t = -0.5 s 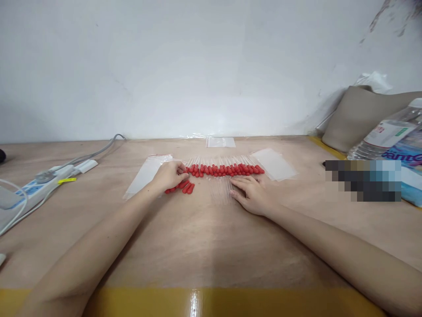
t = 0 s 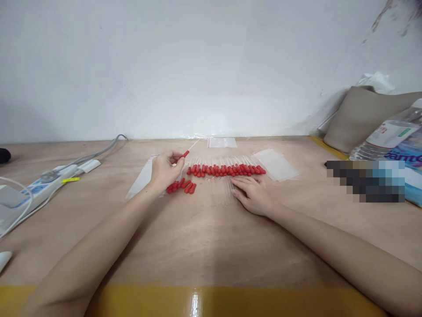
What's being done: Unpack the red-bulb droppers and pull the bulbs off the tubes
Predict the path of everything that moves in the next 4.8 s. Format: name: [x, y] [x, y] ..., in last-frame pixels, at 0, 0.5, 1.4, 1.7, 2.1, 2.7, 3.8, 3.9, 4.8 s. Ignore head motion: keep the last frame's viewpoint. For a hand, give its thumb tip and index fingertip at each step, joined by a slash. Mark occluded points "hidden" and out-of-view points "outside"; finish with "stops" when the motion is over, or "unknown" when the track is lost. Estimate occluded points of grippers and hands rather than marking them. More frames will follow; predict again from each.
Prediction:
red rubber bulb: [185, 155] [202, 173] [219, 193] [218, 196] [212, 198] [163, 175] hidden hidden hidden
clear dropper tube: [194, 145] [221, 164] [225, 193] [224, 197] [226, 195] [239, 186] hidden hidden hidden
red rubber bulb: hidden hidden [189, 172] [189, 172] [189, 172] [189, 172] [192, 170] [192, 170] [212, 192]
clear dropper tube: hidden hidden hidden hidden hidden hidden [195, 161] [195, 160] [227, 192]
left hand: [182, 159]/[182, 158] [201, 177]/[204, 174] [221, 196]/[222, 194] [220, 196]/[217, 196] [213, 197]/[210, 201] [173, 177]/[168, 182] [196, 171]/[194, 168] [195, 170]/[193, 169] [207, 196]/[213, 189]
right hand: [234, 190]/[229, 181] [239, 181]/[237, 174] [227, 194]/[223, 194] [228, 196]/[226, 195] [240, 196]/[231, 196] [246, 187]/[239, 184] [233, 192]/[232, 186] [233, 190]/[233, 185] [229, 194]/[226, 190]

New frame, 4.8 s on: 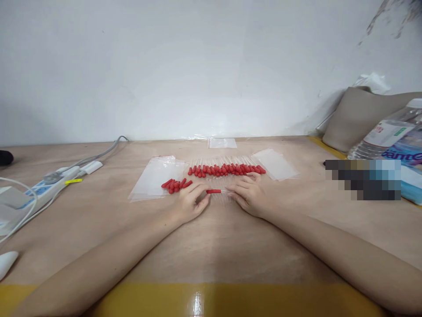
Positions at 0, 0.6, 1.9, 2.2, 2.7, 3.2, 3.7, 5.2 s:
red rubber bulb: [213, 191] [214, 200] [159, 172] hidden hidden hidden hidden hidden
clear dropper tube: [228, 191] [223, 200] [234, 188] hidden hidden hidden hidden hidden
red rubber bulb: [191, 172] [191, 172] [191, 172] [191, 172] [191, 170] [189, 162] [215, 192] [175, 172]
clear dropper tube: hidden hidden hidden hidden [194, 161] [200, 155] [228, 192] [241, 178]
left hand: [209, 196]/[214, 189] [218, 202]/[215, 203] [173, 172]/[166, 175] [183, 173]/[180, 175] [193, 172]/[190, 169] [186, 167]/[188, 165] [210, 195]/[212, 196] [181, 170]/[183, 172]
right hand: [230, 193]/[227, 190] [228, 201]/[228, 201] [234, 190]/[233, 184] [236, 187]/[234, 184] [236, 186]/[235, 182] [237, 185]/[238, 172] [231, 194]/[228, 188] [250, 180]/[245, 178]

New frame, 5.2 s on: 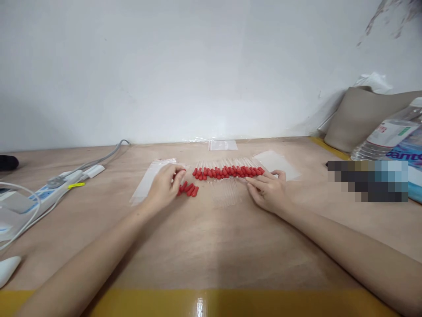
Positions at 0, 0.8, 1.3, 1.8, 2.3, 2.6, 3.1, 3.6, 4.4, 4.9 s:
red rubber bulb: [176, 175] [163, 184] hidden hidden hidden hidden hidden hidden hidden hidden
clear dropper tube: [243, 180] [238, 189] hidden hidden hidden hidden hidden hidden hidden hidden
red rubber bulb: [195, 172] [195, 172] [195, 172] [194, 171] [188, 164] [197, 176] [214, 191] [218, 196] [219, 204] [184, 169]
clear dropper tube: hidden hidden hidden [198, 163] [195, 156] [213, 171] [227, 191] [226, 197] [228, 204] [243, 179]
left hand: [182, 173]/[184, 174] [173, 183]/[170, 183] [181, 171]/[179, 172] [200, 173]/[195, 171] [189, 168]/[188, 163] [198, 179]/[202, 174] [212, 194]/[216, 190] [219, 199]/[218, 198] [218, 205]/[213, 211] [186, 172]/[189, 170]
right hand: [252, 182]/[246, 180] [241, 189]/[246, 196] [244, 187]/[243, 195] [243, 186]/[238, 189] [243, 187]/[239, 189] [238, 188]/[241, 169] [231, 194]/[227, 189] [230, 197]/[231, 201] [239, 201]/[232, 203] [250, 184]/[245, 181]

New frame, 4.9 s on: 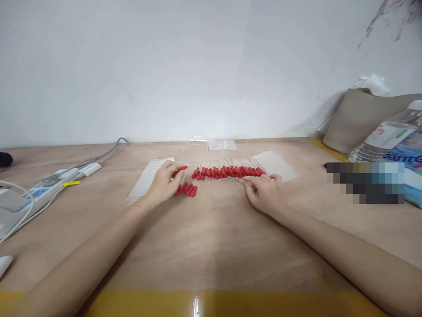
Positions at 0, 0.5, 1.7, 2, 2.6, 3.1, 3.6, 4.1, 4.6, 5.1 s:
red rubber bulb: [183, 168] [175, 176] hidden hidden hidden hidden hidden hidden hidden hidden
clear dropper tube: [242, 180] [239, 188] hidden hidden hidden hidden hidden hidden hidden hidden
red rubber bulb: hidden hidden [194, 171] [192, 164] [211, 195] [215, 197] [216, 204] [207, 196] [164, 175] hidden
clear dropper tube: hidden hidden [198, 163] [198, 153] [227, 195] [223, 198] [225, 204] [228, 199] [245, 180] [241, 189]
left hand: [184, 172]/[187, 169] [178, 181]/[176, 176] [200, 171]/[193, 174] [193, 167]/[188, 171] [208, 199]/[205, 197] [217, 201]/[216, 198] [217, 204]/[213, 206] [207, 196]/[203, 201] [168, 177]/[166, 178] [168, 168]/[165, 173]
right hand: [248, 184]/[243, 181] [242, 190]/[238, 187] [239, 189]/[234, 183] [240, 186]/[239, 176] [231, 198]/[227, 188] [227, 199]/[228, 201] [230, 204]/[230, 201] [243, 198]/[235, 199] [253, 183]/[248, 182] [242, 189]/[242, 184]

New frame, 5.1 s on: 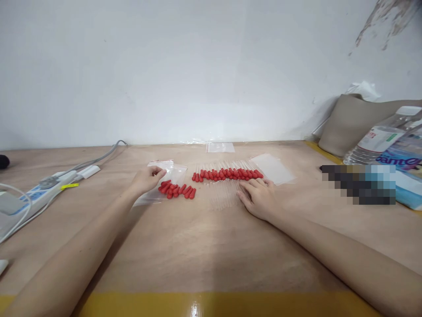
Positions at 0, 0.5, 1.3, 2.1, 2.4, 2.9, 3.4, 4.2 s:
red rubber bulb: hidden [197, 174] [194, 175] [214, 197] [215, 201] [213, 208] [168, 172] hidden
clear dropper tube: hidden [200, 165] [208, 167] [224, 198] [221, 202] [222, 209] [245, 182] [240, 192]
left hand: [167, 171]/[164, 176] [203, 178]/[201, 174] [193, 180]/[197, 174] [217, 207]/[219, 195] [217, 202]/[216, 201] [214, 208]/[213, 210] [171, 172]/[173, 173] [180, 172]/[175, 173]
right hand: [240, 191]/[239, 186] [238, 192]/[235, 186] [239, 188]/[238, 175] [229, 198]/[227, 199] [225, 202]/[227, 203] [233, 207]/[225, 208] [253, 185]/[249, 184] [242, 191]/[239, 188]

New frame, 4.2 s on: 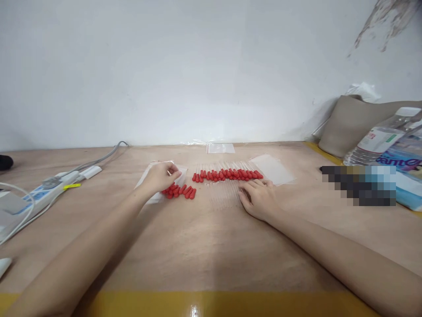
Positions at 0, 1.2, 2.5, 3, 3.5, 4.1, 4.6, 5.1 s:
red rubber bulb: [197, 178] [208, 194] [200, 199] [163, 177] hidden hidden hidden hidden
clear dropper tube: [199, 167] [224, 195] [228, 196] [244, 182] [241, 191] hidden hidden hidden
red-bulb dropper: [194, 178] [194, 178] [194, 178] [194, 178] [194, 178] [193, 163] [213, 195] [218, 201]
left hand: [180, 172]/[176, 173] [208, 197]/[212, 194] [200, 198]/[199, 200] [175, 179]/[169, 179] [192, 176]/[187, 177] [190, 167]/[189, 170] [209, 197]/[209, 193] [216, 201]/[216, 202]
right hand: [242, 192]/[239, 189] [229, 197]/[225, 186] [240, 197]/[231, 196] [251, 185]/[248, 185] [246, 190]/[242, 189] [243, 186]/[242, 180] [228, 199]/[225, 188] [225, 202]/[226, 204]

